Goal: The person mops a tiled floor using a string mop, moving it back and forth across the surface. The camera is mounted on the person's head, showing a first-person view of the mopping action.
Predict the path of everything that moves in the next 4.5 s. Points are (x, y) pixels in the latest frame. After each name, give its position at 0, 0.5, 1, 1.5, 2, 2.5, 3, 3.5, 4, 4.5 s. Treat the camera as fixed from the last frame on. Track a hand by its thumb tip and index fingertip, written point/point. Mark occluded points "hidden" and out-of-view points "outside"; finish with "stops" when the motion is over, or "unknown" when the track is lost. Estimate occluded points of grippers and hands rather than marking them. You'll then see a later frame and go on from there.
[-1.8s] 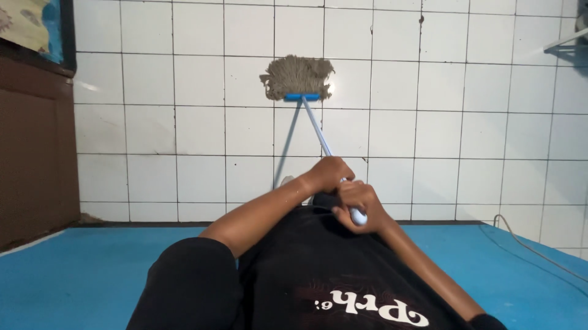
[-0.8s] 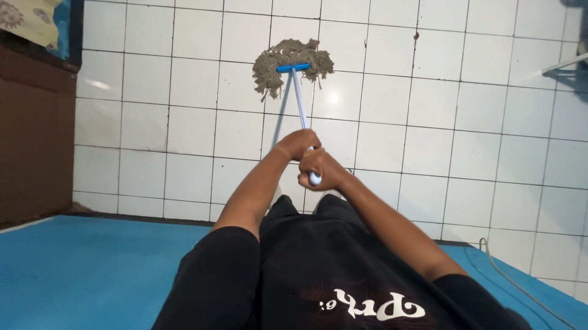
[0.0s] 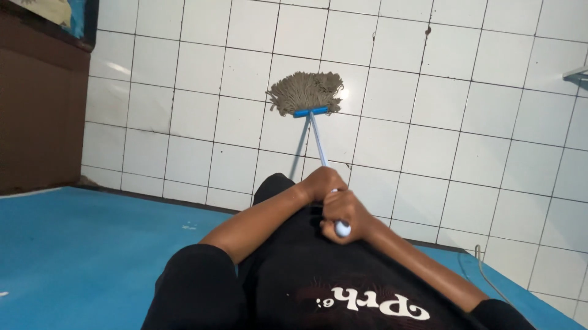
string mop with blue handle: (311, 112) (316, 90) (333, 54) (340, 99) (335, 88) (326, 44) (326, 82) (331, 97) (350, 44) (360, 82)
left hand: (343, 196)/(342, 194) (332, 171)/(331, 171) (347, 134)/(348, 139) (376, 186)/(383, 186) (368, 185)/(361, 187) (343, 112)/(342, 117) (357, 177)/(358, 174) (345, 191)/(344, 187) (359, 121)/(361, 125) (384, 163)/(379, 166)
right hand: (322, 220)/(339, 227) (313, 190)/(327, 196) (326, 153)/(336, 158) (362, 204)/(378, 216) (348, 202)/(362, 210) (326, 128)/(338, 132) (340, 195)/(356, 200) (328, 213)/(344, 216) (342, 143)/(355, 146) (361, 183)/(376, 191)

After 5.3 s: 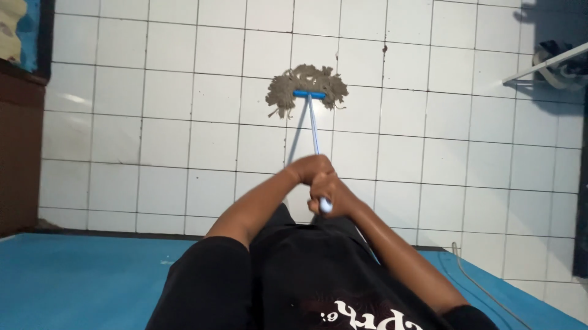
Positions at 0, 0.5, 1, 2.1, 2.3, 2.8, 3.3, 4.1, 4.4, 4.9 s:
string mop with blue handle: (310, 94) (301, 78) (288, 135) (301, 98) (306, 118) (322, 137) (316, 90) (304, 158) (305, 156) (306, 105)
left hand: (329, 178)/(329, 183) (321, 137)/(319, 142) (330, 209)/(330, 211) (329, 152)/(328, 159) (344, 181)/(343, 184) (354, 222)/(351, 219) (335, 149)/(334, 153) (349, 225)/(345, 224) (342, 222)/(340, 225) (333, 164)/(331, 169)
right hand: (310, 201)/(320, 204) (301, 157)/(315, 161) (311, 243)/(329, 247) (306, 177)/(321, 182) (321, 206)/(335, 213) (333, 250)/(352, 258) (313, 166)/(325, 170) (327, 261)/(345, 268) (320, 259)/(338, 266) (312, 182)/(323, 189)

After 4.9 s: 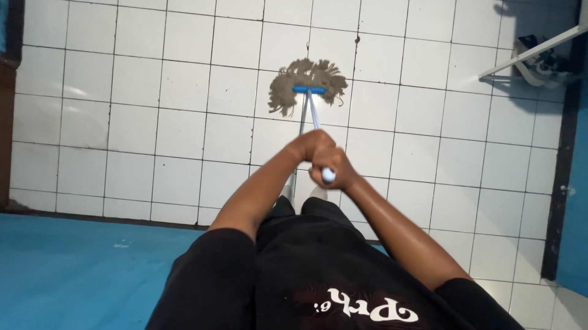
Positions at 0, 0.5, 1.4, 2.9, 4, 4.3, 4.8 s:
string mop with blue handle: (309, 91) (323, 79) (332, 103) (304, 118) (324, 96) (331, 121) (334, 85)
left hand: (332, 153)/(330, 158) (336, 160)/(337, 162) (343, 192)/(343, 191) (321, 209)/(317, 206) (344, 180)/(342, 184) (352, 217)/(348, 217) (349, 174)/(342, 173)
right hand: (311, 168)/(321, 175) (319, 183)/(328, 187) (329, 210)/(339, 220) (298, 233)/(313, 239) (325, 202)/(336, 209) (329, 237)/(347, 248) (327, 188)/(337, 195)

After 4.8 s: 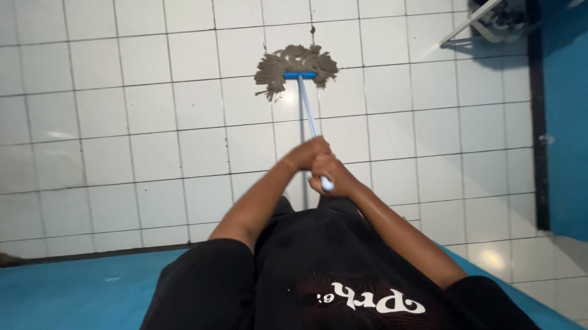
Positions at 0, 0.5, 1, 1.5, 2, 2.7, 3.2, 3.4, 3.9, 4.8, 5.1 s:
string mop with blue handle: (300, 76) (290, 75) (286, 129) (281, 102) (284, 82) (307, 124) (307, 76) (308, 70) (305, 119) (287, 75) (283, 78)
left hand: (330, 162)/(324, 161) (320, 148)/(318, 154) (343, 211)/(338, 209) (326, 192)/(324, 192) (326, 146)/(323, 150) (349, 204)/(343, 204) (331, 141)/(328, 146) (325, 139)/(322, 143) (350, 203)/(347, 203) (316, 139)/(316, 144) (313, 148)/(312, 153)
right hand: (310, 178)/(320, 183) (305, 171)/(321, 174) (324, 244)/(341, 247) (310, 214)/(325, 218) (305, 158)/(321, 168) (328, 224)/(345, 235) (310, 156)/(321, 161) (303, 156)/(316, 159) (332, 228)/(351, 236) (297, 159)/(312, 164) (292, 172)/(307, 175)

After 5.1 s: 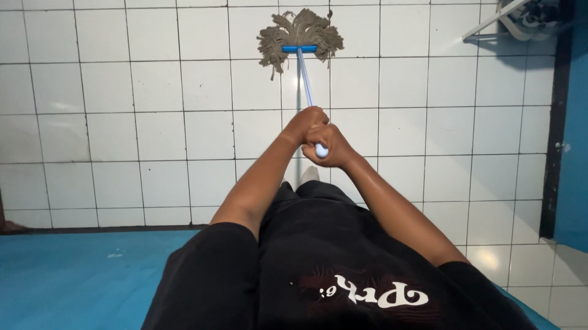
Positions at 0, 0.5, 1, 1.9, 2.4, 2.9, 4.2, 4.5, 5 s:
string mop with blue handle: (300, 50) (296, 107) (299, 79) (313, 83) (314, 105) (314, 58) (294, 107) (294, 72) (295, 58)
left hand: (325, 127)/(323, 132) (341, 185)/(337, 189) (336, 165)/(332, 167) (347, 161)/(343, 166) (353, 195)/(348, 196) (333, 134)/(331, 139) (338, 197)/(323, 197) (325, 147)/(320, 152) (325, 134)/(326, 143)
right hand: (303, 149)/(318, 153) (320, 218)/(341, 224) (316, 191)/(329, 195) (323, 184)/(337, 191) (326, 223)/(342, 233) (312, 151)/(320, 154) (312, 234)/(329, 238) (303, 174)/(314, 178) (305, 161)/(317, 166)

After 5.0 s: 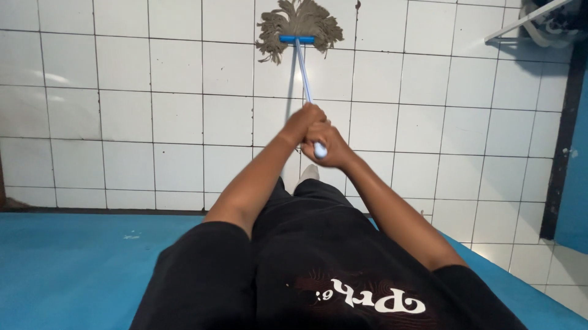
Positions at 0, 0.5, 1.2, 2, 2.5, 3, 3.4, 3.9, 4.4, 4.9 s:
string mop with blue handle: (297, 40) (292, 102) (299, 19) (292, 79) (284, 68) (276, 24) (271, 68) (270, 86) (289, 14) (291, 21)
left hand: (323, 122)/(324, 131) (335, 191)/(326, 195) (324, 99)/(320, 105) (341, 170)/(332, 172) (327, 147)/(322, 151) (302, 102)/(295, 104) (310, 152)/(301, 152) (320, 165)/(309, 165) (321, 83)/(321, 94) (312, 99)/(315, 103)
right hand: (302, 147)/(313, 152) (310, 230)/(328, 233) (301, 111)/(309, 116) (316, 201)/(330, 206) (302, 172)/(318, 177) (278, 123)/(292, 127) (286, 181)/(299, 183) (295, 199)/(311, 200) (303, 99)/(312, 104) (298, 118)/(309, 121)

